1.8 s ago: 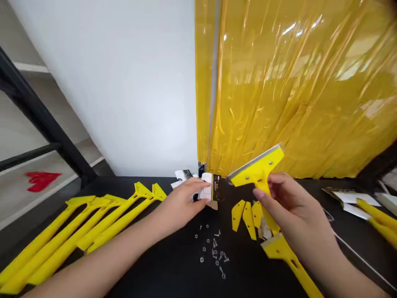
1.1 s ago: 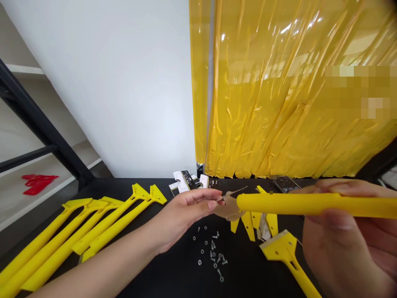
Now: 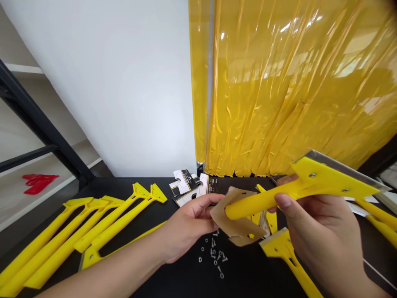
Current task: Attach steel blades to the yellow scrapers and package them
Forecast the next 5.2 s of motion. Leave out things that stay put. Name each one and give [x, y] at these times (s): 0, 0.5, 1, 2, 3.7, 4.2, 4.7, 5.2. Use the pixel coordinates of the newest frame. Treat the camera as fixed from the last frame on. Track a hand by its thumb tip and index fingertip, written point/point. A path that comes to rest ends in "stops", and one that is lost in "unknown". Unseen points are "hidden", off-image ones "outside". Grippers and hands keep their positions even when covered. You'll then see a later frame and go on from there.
yellow scraper with blade: [292, 190] [279, 194] [256, 197] [205, 238] hidden [393, 233] stops
yellow scraper with blade: [294, 265] [294, 265] [294, 265] [294, 265] [294, 265] [304, 248] [312, 235] [266, 219]
printed cardboard sleeve: [236, 217] [232, 221] [238, 224] [213, 190] hidden [353, 198] stops
left hand: [227, 227]/[230, 201] [240, 239]/[237, 205] [239, 234]/[243, 215] [208, 190]/[208, 197] [206, 184]/[213, 192] [225, 208]/[231, 218] [205, 203]/[208, 185] [202, 203]/[212, 196]
right hand: [272, 197]/[280, 193] [267, 198]/[271, 190] [284, 180]/[270, 185] [217, 260]/[213, 256] unknown

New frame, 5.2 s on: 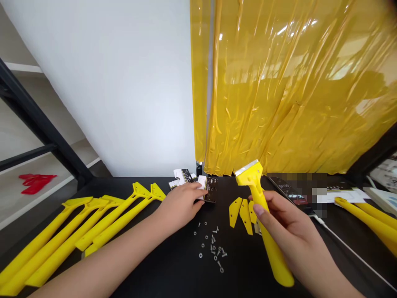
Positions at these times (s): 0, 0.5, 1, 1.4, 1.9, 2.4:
yellow scraper with blade: [264, 215] [272, 215] [315, 208] [302, 214] [277, 202] [257, 223]
printed cardboard sleeve: [207, 188] [203, 194] [232, 198] [242, 225] [246, 232] [247, 238]
left hand: [202, 201]/[211, 194] [208, 203]/[209, 192] [220, 195]/[231, 201] [225, 214]/[241, 203] [247, 247]/[244, 219] [245, 249]/[242, 225]
right hand: [254, 208]/[249, 206] [269, 203]/[265, 197] [285, 204]/[293, 198] [274, 211]/[281, 206] [289, 215]/[275, 203] [284, 199]/[279, 199]

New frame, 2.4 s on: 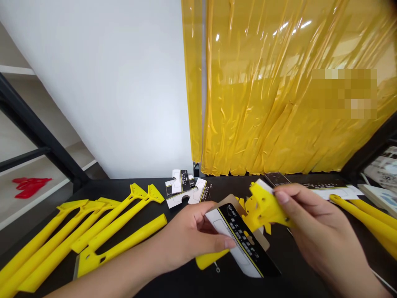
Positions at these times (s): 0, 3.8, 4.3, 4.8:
printed cardboard sleeve: [242, 237] [343, 190] stops
left hand: [238, 248]/[236, 224] [158, 229]/[158, 200] unknown

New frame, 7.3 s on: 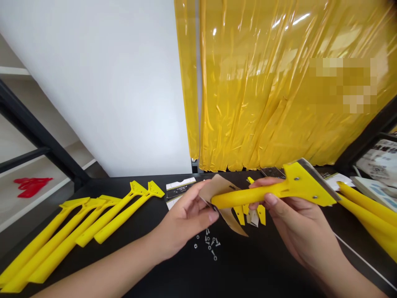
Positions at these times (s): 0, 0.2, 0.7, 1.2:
yellow scraper with blade: [273, 192] [272, 193] [253, 204] [216, 241]
printed cardboard sleeve: [222, 203] [223, 204] [234, 223] [234, 219]
left hand: [217, 211]/[217, 183] [223, 221]/[217, 186] [234, 236]/[228, 206] [235, 227]/[226, 198]
right hand: [265, 196]/[260, 185] [263, 199]/[258, 186] [263, 197]/[248, 191] [251, 202]/[234, 200]

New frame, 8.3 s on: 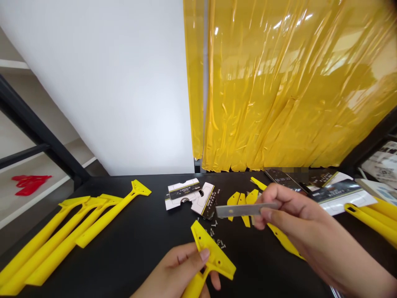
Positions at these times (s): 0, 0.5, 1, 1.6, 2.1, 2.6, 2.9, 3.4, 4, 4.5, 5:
yellow scraper handle: hidden [203, 265] [202, 265] [200, 273] [204, 280] [205, 282] [203, 283] [203, 282] [205, 282] [201, 276] [203, 283]
steel blade: [247, 210] [214, 238] [213, 238] [210, 247] [214, 255] [215, 257] [216, 258] [215, 258] [214, 256] [213, 255] [216, 261]
yellow clamp plate: [285, 240] [285, 240] [285, 240] [285, 240] [285, 240] [285, 240] [285, 240] [285, 240] [285, 240] [284, 239] [255, 261]
right hand: [256, 210]/[263, 215] [223, 254]/[230, 256] [219, 258]/[227, 260] [214, 270]/[226, 269] [212, 260]/[227, 276] [215, 266]/[225, 289] [216, 259]/[224, 282] [213, 270]/[223, 288] [213, 267]/[218, 286] [290, 240]/[278, 221] [243, 255]/[250, 264]

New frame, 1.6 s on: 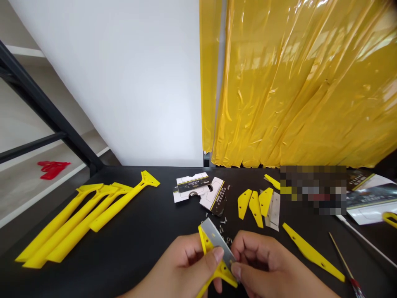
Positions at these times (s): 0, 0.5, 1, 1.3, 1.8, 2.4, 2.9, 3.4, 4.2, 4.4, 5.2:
yellow scraper handle: [210, 272] [213, 279] [215, 283] [212, 282] [212, 281] [215, 282] [210, 275] [212, 282] [213, 282] [214, 284] [214, 286]
steel blade: [220, 245] [224, 255] [225, 256] [226, 257] [225, 257] [225, 255] [223, 254] [226, 261] [230, 256] stops
yellow clamp plate: [313, 252] [313, 252] [313, 252] [313, 252] [313, 252] [313, 252] [302, 243] [277, 272] [227, 261] [227, 263] [228, 264]
left hand: [228, 244]/[223, 275] [230, 249]/[226, 285] [231, 247]/[230, 282] [225, 241]/[227, 279] [224, 236]/[225, 281] [236, 253]/[230, 279] [229, 240]/[223, 266] [231, 248]/[228, 274] [240, 272]/[230, 274] [237, 264]/[230, 271] [238, 260]/[233, 270]
right hand: [224, 270]/[237, 270] [223, 259]/[238, 277] [226, 266]/[236, 292] [227, 259]/[235, 284] [224, 271]/[234, 290] [223, 267]/[228, 287] [309, 245]/[294, 222] [258, 259]/[266, 269] [224, 257]/[238, 266] [227, 255]/[242, 270] [227, 258]/[247, 278]

